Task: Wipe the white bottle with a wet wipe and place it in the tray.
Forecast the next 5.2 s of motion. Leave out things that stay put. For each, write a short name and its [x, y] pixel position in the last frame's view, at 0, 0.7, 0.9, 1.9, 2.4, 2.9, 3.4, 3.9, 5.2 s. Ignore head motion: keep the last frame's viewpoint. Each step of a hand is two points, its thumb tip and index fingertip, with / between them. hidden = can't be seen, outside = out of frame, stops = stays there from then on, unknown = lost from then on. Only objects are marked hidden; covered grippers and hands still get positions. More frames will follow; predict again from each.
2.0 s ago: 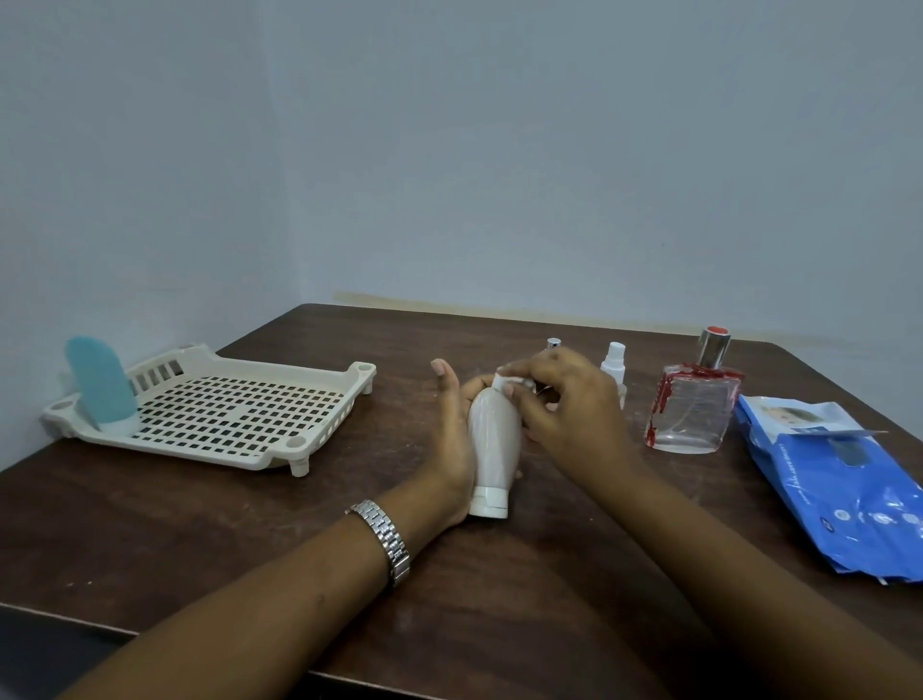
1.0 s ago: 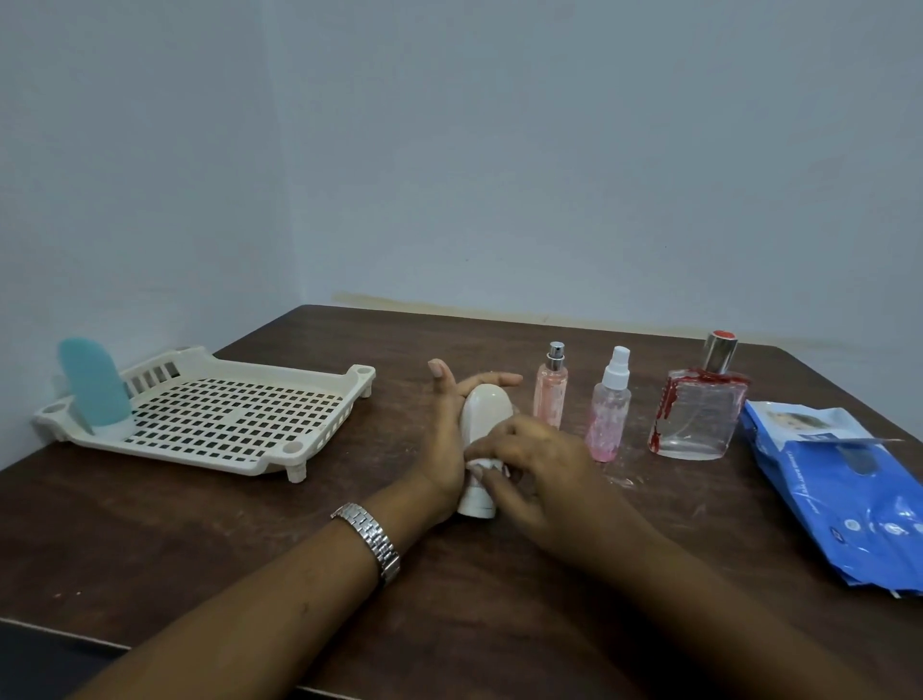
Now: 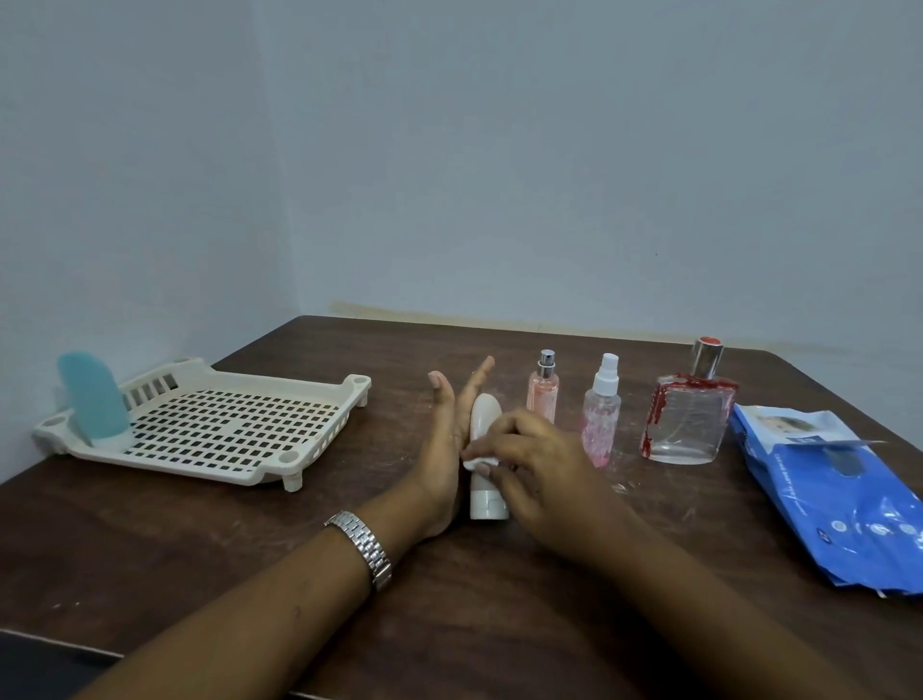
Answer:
white squeeze bottle: [485, 450] [486, 454] [474, 468] [479, 461] [476, 455] [472, 455] [485, 461] [491, 462] [478, 460]
white wet wipe: [479, 462] [495, 415] [481, 446] [504, 442] [501, 461] [494, 480] [520, 418] [512, 407] [477, 432]
left hand: [438, 374]/[507, 356] [465, 372]/[517, 371] [463, 377]/[509, 388] [454, 376]/[491, 387] [455, 373]/[485, 398] [452, 377]/[473, 400] [468, 381]/[487, 404] [469, 382]/[485, 398] [447, 376]/[501, 393]
right hand: [475, 460]/[456, 448] [496, 415]/[481, 402] [485, 448]/[464, 433] [500, 450]/[487, 433] [494, 475]/[484, 455] [486, 493]/[477, 473] [517, 427]/[507, 410] [520, 412]/[501, 398] [501, 433]/[469, 415]

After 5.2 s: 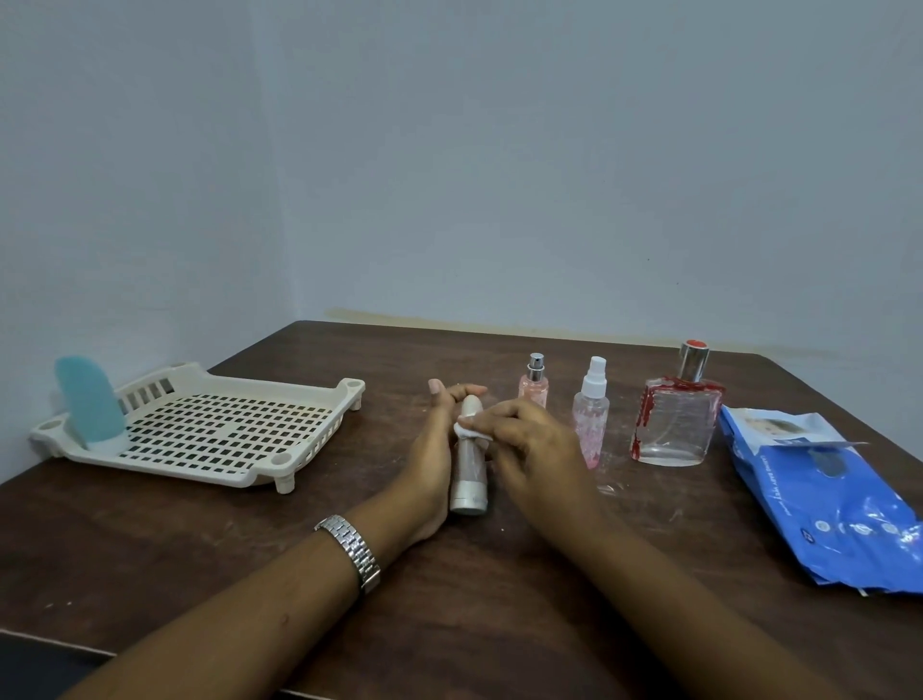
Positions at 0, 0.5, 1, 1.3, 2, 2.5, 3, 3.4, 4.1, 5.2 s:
white squeeze bottle: [469, 458] [456, 443] [448, 434] [444, 430] [446, 433] [453, 436] [463, 447] stops
white wet wipe: [467, 430] [461, 462] [457, 454] [457, 463] [460, 453] [462, 465] [480, 439] [475, 444] [475, 452] [506, 428]
left hand: [438, 375]/[492, 393] [441, 382]/[465, 389] [421, 381]/[452, 383] [415, 380]/[445, 384] [415, 382]/[451, 385] [425, 384]/[457, 389] [441, 388]/[469, 392] [445, 389]/[474, 395] [451, 392]/[478, 395] [450, 385]/[503, 400]
right hand: [491, 431]/[459, 413] [496, 458]/[454, 456] [480, 454]/[446, 441] [479, 458]/[446, 449] [479, 450]/[454, 436] [478, 464]/[455, 450] [500, 436]/[478, 421] [493, 442]/[473, 430] [493, 446]/[473, 439] [511, 431]/[492, 411]

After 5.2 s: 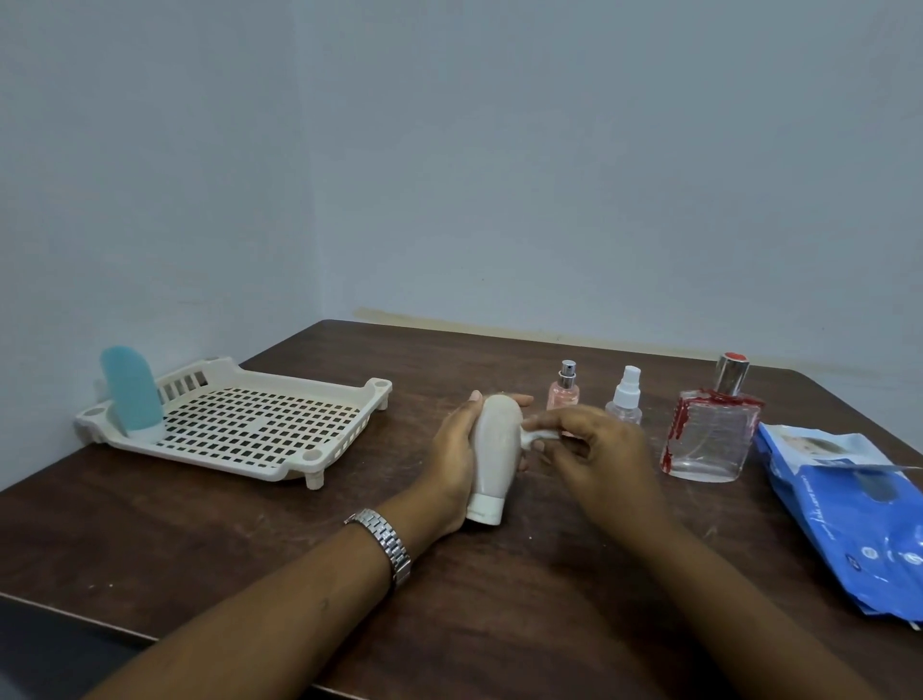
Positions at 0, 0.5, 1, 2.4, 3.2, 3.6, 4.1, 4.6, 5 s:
white squeeze bottle: [496, 458] [499, 460] [502, 461] [509, 461] [487, 448] [481, 440] [491, 442] [511, 463] [501, 472]
white wet wipe: [535, 436] [524, 418] [514, 432] [531, 415] [509, 478] [504, 478] [512, 453] [508, 404] [504, 448]
left hand: [479, 390]/[533, 407] [475, 381]/[539, 415] [467, 379]/[543, 421] [485, 383]/[548, 407] [454, 376]/[494, 394] [447, 365]/[460, 392] [460, 382]/[503, 399] [489, 389]/[542, 443] [486, 402]/[520, 373]
right hand: [540, 439]/[522, 418] [537, 415]/[518, 401] [534, 434]/[508, 422] [529, 421]/[529, 409] [494, 487]/[523, 479] [493, 494]/[515, 486] [515, 467]/[508, 460] [528, 418]/[504, 403] [505, 442]/[476, 425]

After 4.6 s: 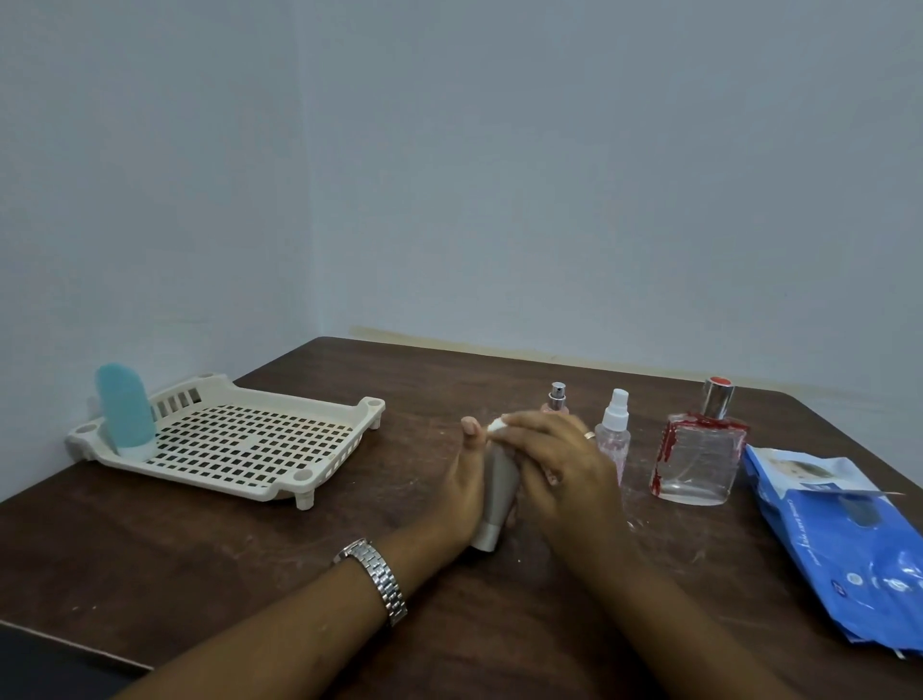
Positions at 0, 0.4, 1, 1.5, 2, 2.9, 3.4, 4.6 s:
white squeeze bottle: [499, 486] [490, 495] [487, 468] [462, 450] [493, 477] [455, 441] [471, 447] [463, 433]
white wet wipe: [498, 427] [493, 471] [522, 448] [493, 492] [515, 438] [490, 487] [501, 497] [497, 494]
left hand: [478, 413]/[531, 466] [474, 427]/[511, 396] [459, 396]/[501, 410] [427, 391]/[487, 431] [468, 409]/[525, 430] [427, 385]/[456, 401] [427, 395]/[497, 430] [440, 401]/[465, 401]
right hand: [517, 441]/[494, 426] [494, 465]/[466, 448] [509, 454]/[513, 438] [474, 506]/[475, 490] [512, 441]/[504, 413] [459, 490]/[466, 481] [453, 505]/[457, 477] [495, 492]/[490, 495]

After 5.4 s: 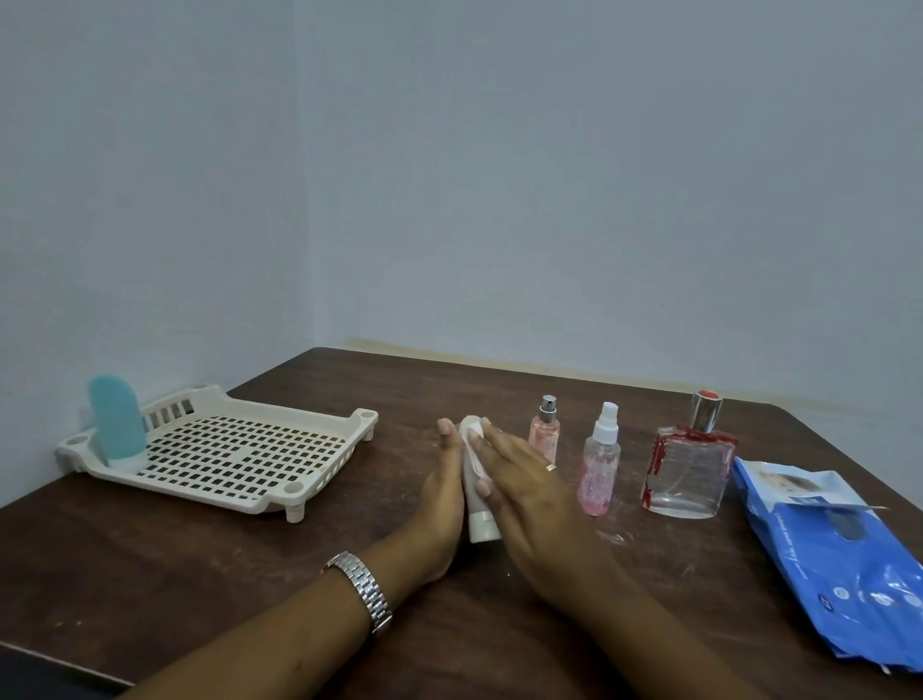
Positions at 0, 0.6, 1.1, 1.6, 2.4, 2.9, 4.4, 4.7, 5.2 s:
white squeeze bottle: [473, 482] [460, 458] [498, 525] [496, 485] [468, 455] [493, 476] [494, 490] [490, 489] [462, 460]
white wet wipe: [475, 437] [450, 470] [485, 457] [522, 444] [466, 470] [523, 439] [515, 444] [514, 433] [453, 487]
left hand: [451, 421]/[511, 438] [422, 408]/[507, 439] [515, 444]/[530, 460] [510, 440]/[520, 429] [428, 408]/[470, 418] [471, 416]/[502, 417] [478, 422]/[530, 496] [466, 416]/[527, 494] [435, 406]/[492, 452]
right hand: [475, 476]/[464, 428] [478, 510]/[443, 473] [502, 448]/[481, 449] [532, 436]/[517, 454] [477, 494]/[451, 479] [525, 443]/[516, 419] [530, 442]/[517, 414] [523, 440]/[511, 416] [463, 500]/[438, 489]

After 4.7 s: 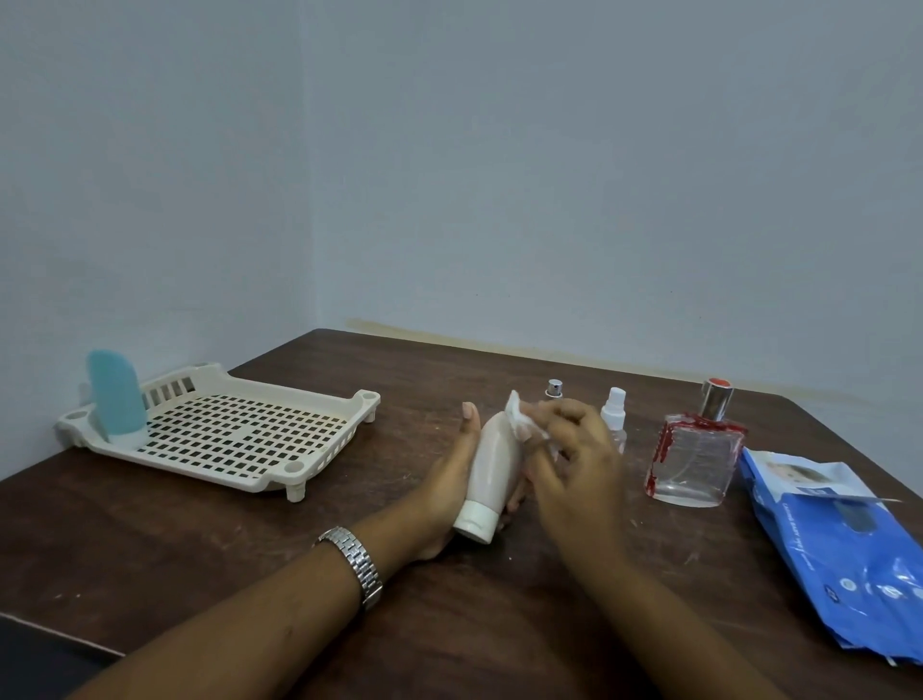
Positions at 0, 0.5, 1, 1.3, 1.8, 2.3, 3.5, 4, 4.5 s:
white squeeze bottle: [493, 473] [465, 444] [467, 459] [492, 473] [444, 432] [482, 445] [472, 433] [471, 427] [463, 420]
white wet wipe: [519, 417] [455, 470] [483, 453] [515, 427] [453, 474] [518, 440] [494, 493] [496, 484] [532, 459]
left hand: [470, 399]/[531, 479] [439, 388]/[496, 436] [454, 393]/[505, 441] [478, 407]/[526, 463] [402, 378]/[434, 398] [462, 396]/[495, 414] [452, 396]/[466, 404] [453, 398]/[459, 400] [461, 397]/[439, 387]
right hand: [529, 424]/[516, 399] [466, 483]/[441, 472] [493, 461]/[468, 451] [523, 432]/[509, 403] [473, 483]/[451, 467] [511, 438]/[506, 407] [481, 480]/[460, 467] [488, 475]/[478, 464] [537, 445]/[521, 422]

